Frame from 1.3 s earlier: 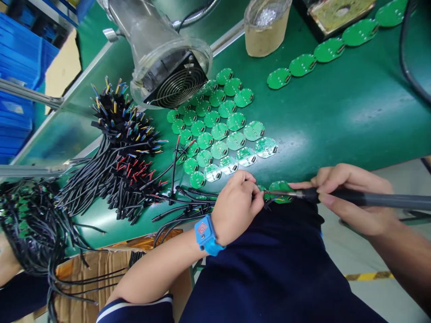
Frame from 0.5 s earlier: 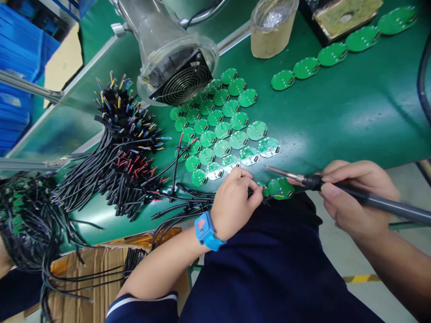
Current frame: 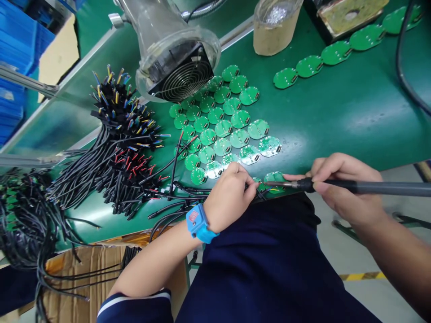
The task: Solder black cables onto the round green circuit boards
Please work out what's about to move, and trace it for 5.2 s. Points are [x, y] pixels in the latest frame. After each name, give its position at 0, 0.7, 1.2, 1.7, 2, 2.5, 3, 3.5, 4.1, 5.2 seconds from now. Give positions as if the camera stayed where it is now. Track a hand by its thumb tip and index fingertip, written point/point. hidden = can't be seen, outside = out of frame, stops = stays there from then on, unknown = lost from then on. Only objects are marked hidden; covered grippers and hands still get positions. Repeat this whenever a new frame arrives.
soldering iron: [350, 187] [352, 189] [351, 187] [343, 182] [335, 177] [409, 179] [411, 181] [402, 183] [405, 179] [417, 180]
short black cable with red leads: [222, 195] [226, 195] [227, 195] [227, 194] [233, 191] hidden hidden hidden hidden hidden
short black cable with red leads: [174, 166] [174, 166] [174, 166] [174, 166] [175, 154] [238, 173] [227, 177] stops
left hand: [256, 185]/[255, 190] [256, 184]/[254, 193] [257, 185]/[255, 194] [254, 180]/[251, 183] [181, 136]/[179, 139] [263, 177]/[264, 178] [277, 175]/[275, 182] [277, 176]/[275, 181] [278, 177]/[275, 182] [282, 181]/[277, 188]
right hand: [314, 184]/[319, 183] [311, 188]/[319, 186] [314, 182]/[320, 181] [317, 179]/[324, 174] [315, 179]/[324, 174] [357, 174]/[368, 174] [344, 176]/[352, 178] [345, 177]/[352, 177] [361, 174]/[371, 177] [365, 175]/[375, 175]

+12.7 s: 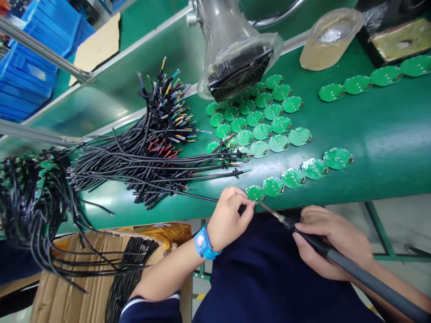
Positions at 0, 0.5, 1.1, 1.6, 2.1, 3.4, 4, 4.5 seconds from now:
soldering iron: [337, 257] [333, 266] [327, 266] [319, 266] hidden [361, 230] [375, 250] [361, 249]
long black cable: [172, 178] [172, 178] [172, 178] [172, 178] [172, 178] [177, 177] [187, 191] [187, 190]
left hand: [254, 205]/[252, 207] [254, 204]/[252, 205] [253, 204]/[252, 205] [253, 202]/[253, 206] [252, 201]/[253, 206] [248, 178]/[244, 175] [274, 196]/[273, 199] [272, 196]/[270, 199]
right hand: [297, 233]/[293, 231] [292, 235]/[297, 246] [287, 234]/[293, 244] [283, 232]/[294, 247] unknown

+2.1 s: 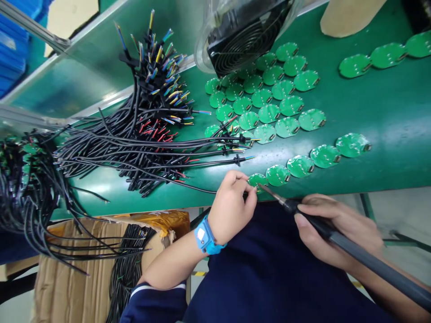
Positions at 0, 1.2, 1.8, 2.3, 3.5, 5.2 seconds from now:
soldering iron: hidden [375, 223] [389, 244] [372, 243] [360, 243] hidden
long black cable: [172, 167] [172, 163] [183, 178] [184, 177] [181, 178] [177, 179]
left hand: [254, 190]/[255, 195] [250, 165]/[246, 162] [278, 185]/[276, 188] [276, 185]/[274, 188] [274, 183]/[274, 188] [247, 162]/[245, 154]

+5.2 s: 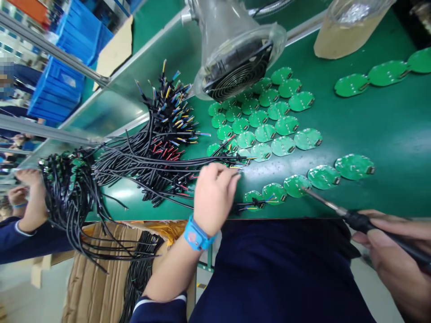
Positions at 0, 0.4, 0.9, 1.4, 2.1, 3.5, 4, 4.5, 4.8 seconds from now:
soldering iron: hidden [424, 252] outside [419, 269] [416, 265] hidden outside outside outside
long black cable: [172, 169] [176, 169] [195, 175] [196, 177] [198, 178] [200, 183] stops
long black cable: hidden hidden hidden hidden hidden hidden [181, 159] [223, 162] [223, 162]
left hand: [244, 180]/[242, 172] [246, 184]/[256, 177] [292, 197]/[287, 199] [295, 198]/[294, 197] [295, 197]/[294, 197] [292, 186]/[287, 189] [267, 158]/[266, 160] [321, 187]/[321, 192] [321, 187]/[321, 193]

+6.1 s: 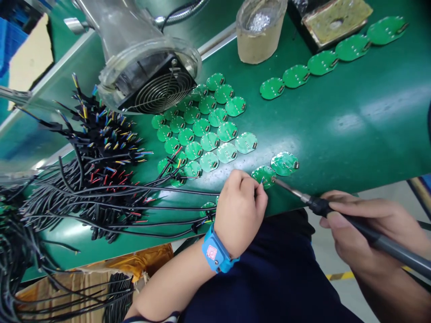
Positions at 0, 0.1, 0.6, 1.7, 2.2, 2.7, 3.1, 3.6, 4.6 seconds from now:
soldering iron: [360, 228] [358, 229] [357, 240] [365, 222] [378, 209] [391, 197] [426, 218] [413, 228] [412, 223]
long black cable: hidden hidden hidden hidden [85, 197] [84, 192] [156, 188] [165, 188] [162, 190]
left hand: [260, 187]/[260, 191] [259, 187]/[260, 189] [258, 186]/[259, 191] [257, 183]/[257, 189] [185, 175]/[183, 172] [185, 172]/[185, 167] [276, 181]/[279, 174] [285, 179]/[282, 184] [285, 178]/[278, 184]
right hand: [322, 216]/[330, 212] [318, 214]/[327, 209] [319, 222]/[321, 216] [331, 209]/[336, 204] unknown

